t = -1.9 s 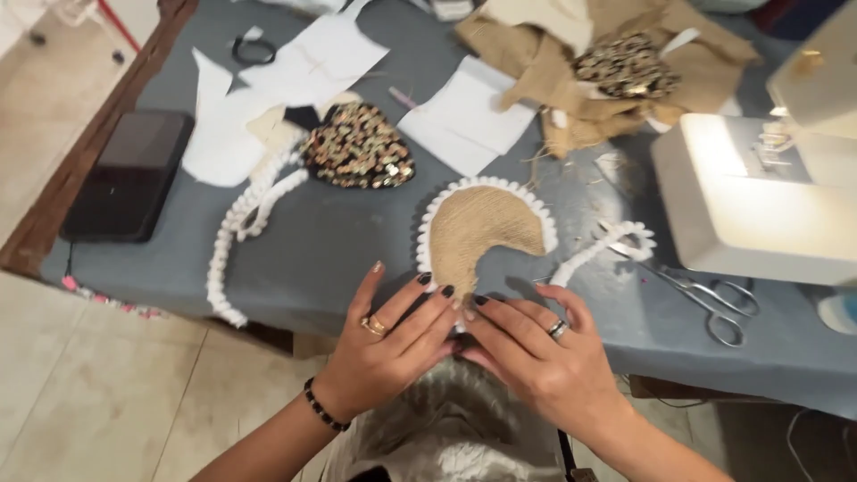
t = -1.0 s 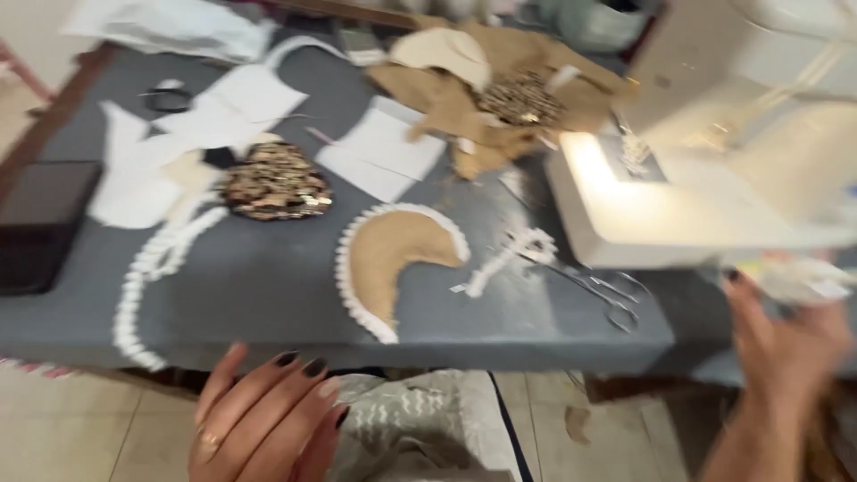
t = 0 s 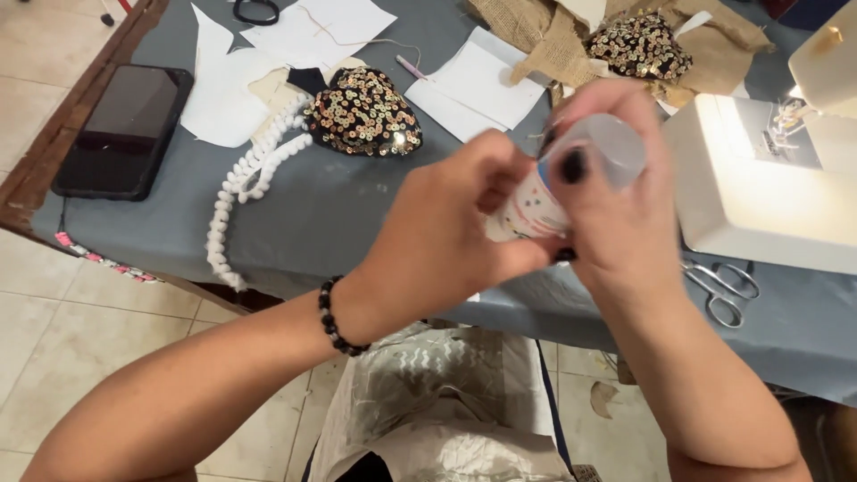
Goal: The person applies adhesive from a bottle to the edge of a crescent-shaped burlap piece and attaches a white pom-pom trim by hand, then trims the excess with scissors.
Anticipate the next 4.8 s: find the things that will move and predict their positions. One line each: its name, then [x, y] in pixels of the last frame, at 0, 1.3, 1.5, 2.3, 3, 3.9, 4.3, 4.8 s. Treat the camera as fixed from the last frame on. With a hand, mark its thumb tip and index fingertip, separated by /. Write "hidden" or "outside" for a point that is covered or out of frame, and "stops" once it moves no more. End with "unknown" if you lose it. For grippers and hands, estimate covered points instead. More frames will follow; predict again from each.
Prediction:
clear glue bottle with blue label: [562, 187] [550, 200] [591, 187] [622, 169] [627, 147] [501, 369] [699, 371] [649, 392]
small metal scissors: [707, 284] [707, 284] [707, 284] [707, 284] [707, 284] [694, 261] [700, 280] [803, 390]
left hand: [561, 258]/[523, 195] [523, 251]/[502, 224] [550, 261]/[522, 218] [594, 213]/[556, 180] [581, 195]/[591, 164] [532, 406]/[546, 380] [658, 407]/[635, 367] [616, 427]/[617, 377]
right hand: [565, 157]/[569, 132] [498, 185]/[529, 180] [543, 178]/[558, 152] [566, 186]/[617, 143] [602, 158]/[639, 97] [721, 285]/[713, 265] [757, 312]/[745, 294] [816, 431]/[772, 414]

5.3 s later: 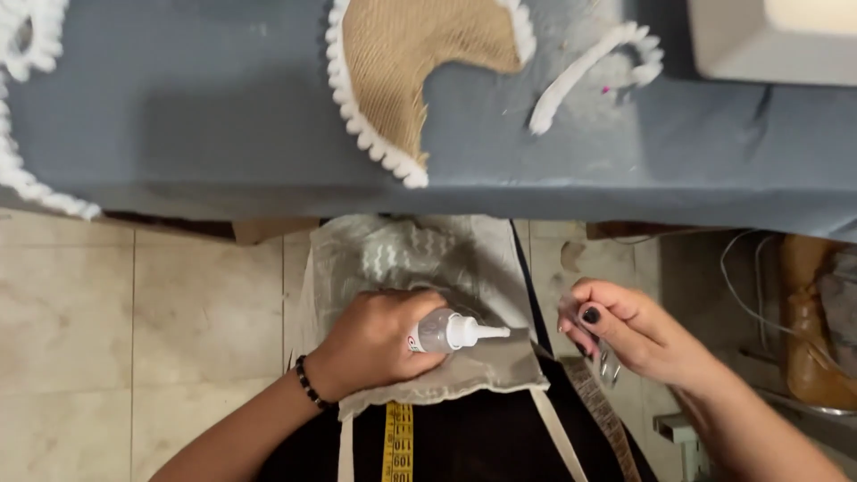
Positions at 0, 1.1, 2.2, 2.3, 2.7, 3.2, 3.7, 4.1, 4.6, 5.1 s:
clear glue bottle with blue label: [431, 333] [425, 356] [441, 333] [449, 315] [451, 317] [363, 280] [554, 277] [754, 46] outside outside
small metal scissors: [592, 343] [579, 348] [586, 329] [569, 316] [631, 300] [783, 131] [809, 119] stops
left hand: [445, 356]/[444, 311] [444, 386]/[429, 338] [426, 335]/[429, 317] [428, 296]/[428, 302] [454, 351]/[464, 313] [356, 250]/[382, 283] [579, 334]/[573, 296] [575, 159]/[603, 36] outside [581, 5]/outside
right hand: [583, 316]/[570, 332] [563, 351]/[571, 342] [555, 327]/[563, 329] [552, 329]/[570, 331] [575, 307]/[598, 316] [782, 141]/[786, 121] [602, 336]/[590, 337] [709, 110]/outside outside outside

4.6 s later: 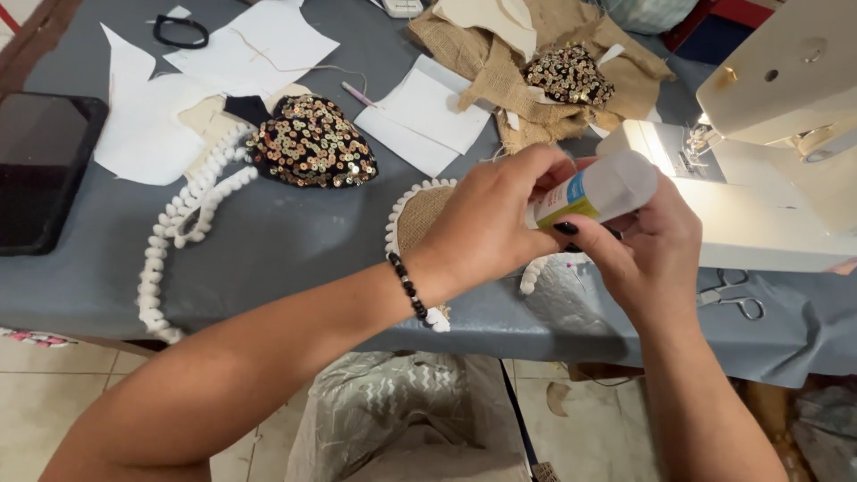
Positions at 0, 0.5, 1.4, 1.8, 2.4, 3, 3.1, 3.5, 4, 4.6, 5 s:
clear glue bottle with blue label: [589, 194] [577, 197] [572, 198] [572, 199] [560, 199] [534, 196] [530, 196] [516, 199] [505, 213] [505, 242] [506, 265]
left hand: [576, 235]/[569, 179] [550, 232]/[558, 183] [543, 234]/[545, 197] [545, 233]/[545, 196] [527, 229]/[540, 191] [497, 227]/[511, 190] [496, 227]/[507, 190] [484, 231]/[491, 191] [472, 241]/[479, 205] [469, 270]/[472, 237] [472, 292]/[476, 256]
right hand: [565, 215]/[584, 172] [550, 224]/[580, 186] [542, 228]/[586, 193] [540, 227]/[585, 190] [526, 225]/[572, 188] [498, 223]/[546, 182] [493, 222]/[541, 182] [479, 228]/[527, 180] [466, 240]/[513, 195] [465, 270]/[503, 223] [469, 291]/[508, 243]

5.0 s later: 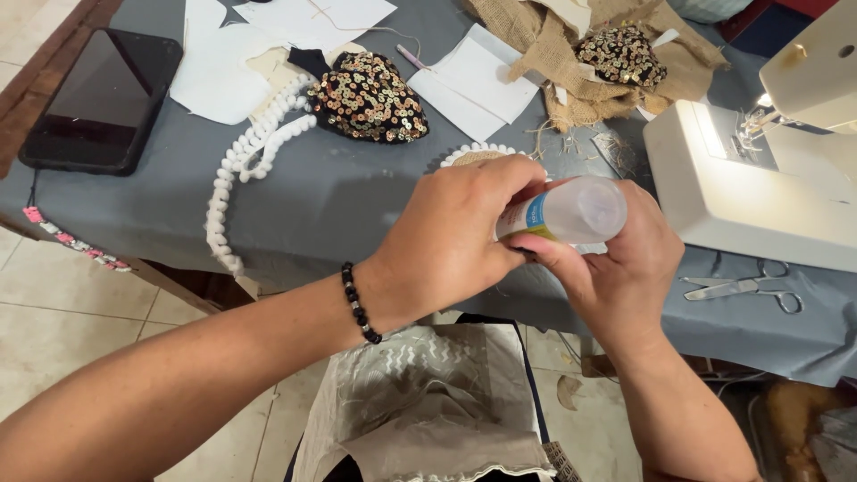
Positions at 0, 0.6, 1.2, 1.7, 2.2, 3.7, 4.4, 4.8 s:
clear glue bottle with blue label: [560, 214] [561, 234] [562, 216] [556, 224] [552, 228] [606, 185] [621, 202] [630, 200]
left hand: [523, 239]/[532, 202] [524, 262]/[530, 223] [461, 293]/[457, 232] [462, 302]/[437, 247] [461, 302]/[438, 242] [461, 295]/[448, 230] [459, 302]/[452, 230] [459, 302]/[453, 230]
right hand: [521, 238]/[562, 196] [527, 259]/[560, 213] [549, 233]/[577, 210] [538, 252]/[571, 214] [542, 257]/[568, 218] [586, 202]/[625, 179] [593, 216]/[639, 197] [608, 215]/[648, 197]

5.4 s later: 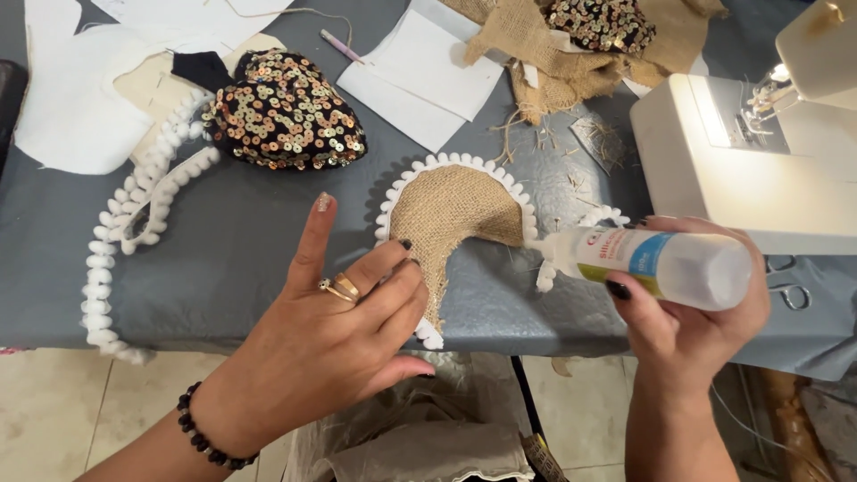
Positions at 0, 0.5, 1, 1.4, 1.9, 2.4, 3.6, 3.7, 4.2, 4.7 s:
clear glue bottle with blue label: [645, 260] [854, 342] [650, 295] outside outside [420, 7] stops
short white pom-pom trim: [589, 222] [589, 222] [589, 222] [589, 222] [574, 242] [628, 217] [557, 323] [557, 344] [507, 404] [485, 412]
left hand: [430, 374]/[413, 285] [469, 393]/[439, 317] [653, 298]/[654, 235] outside outside [411, 185]/[399, 128] [549, 381]/[563, 339] [530, 392]/[550, 374] [481, 450]/[479, 430] [451, 441]/[443, 426]
right hand: [609, 270]/[658, 238] outside [597, 317]/[608, 325] [661, 291]/[670, 292] [660, 246]/[633, 229] [675, 213]/[681, 207] [616, 335]/[584, 327] [609, 348]/[576, 355] [548, 433]/[541, 429] [534, 424]/[525, 417]

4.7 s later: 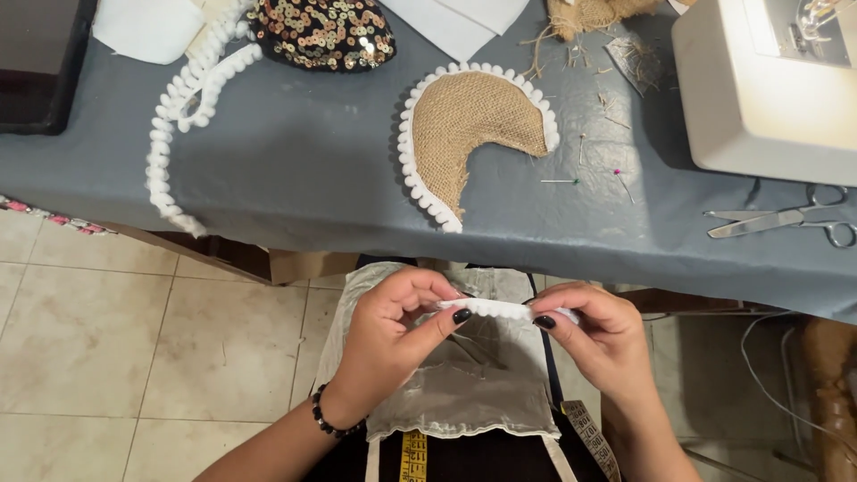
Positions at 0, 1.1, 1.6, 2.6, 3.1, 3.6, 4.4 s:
short white pom-pom trim: [498, 309] [508, 245] [505, 223] [498, 189] [504, 189] [503, 173] [438, 161]
left hand: [463, 312]/[456, 299] [466, 289]/[459, 280] [460, 274]/[457, 259] [463, 249]/[442, 247] [462, 247]/[436, 250] [451, 259]/[433, 249] [446, 239]/[426, 213]
right hand: [544, 316]/[536, 310] [521, 233]/[512, 223] [519, 210]/[508, 200] [506, 175]/[490, 164] [507, 194]/[501, 194] [510, 205]/[492, 200] [462, 200]/[446, 197]

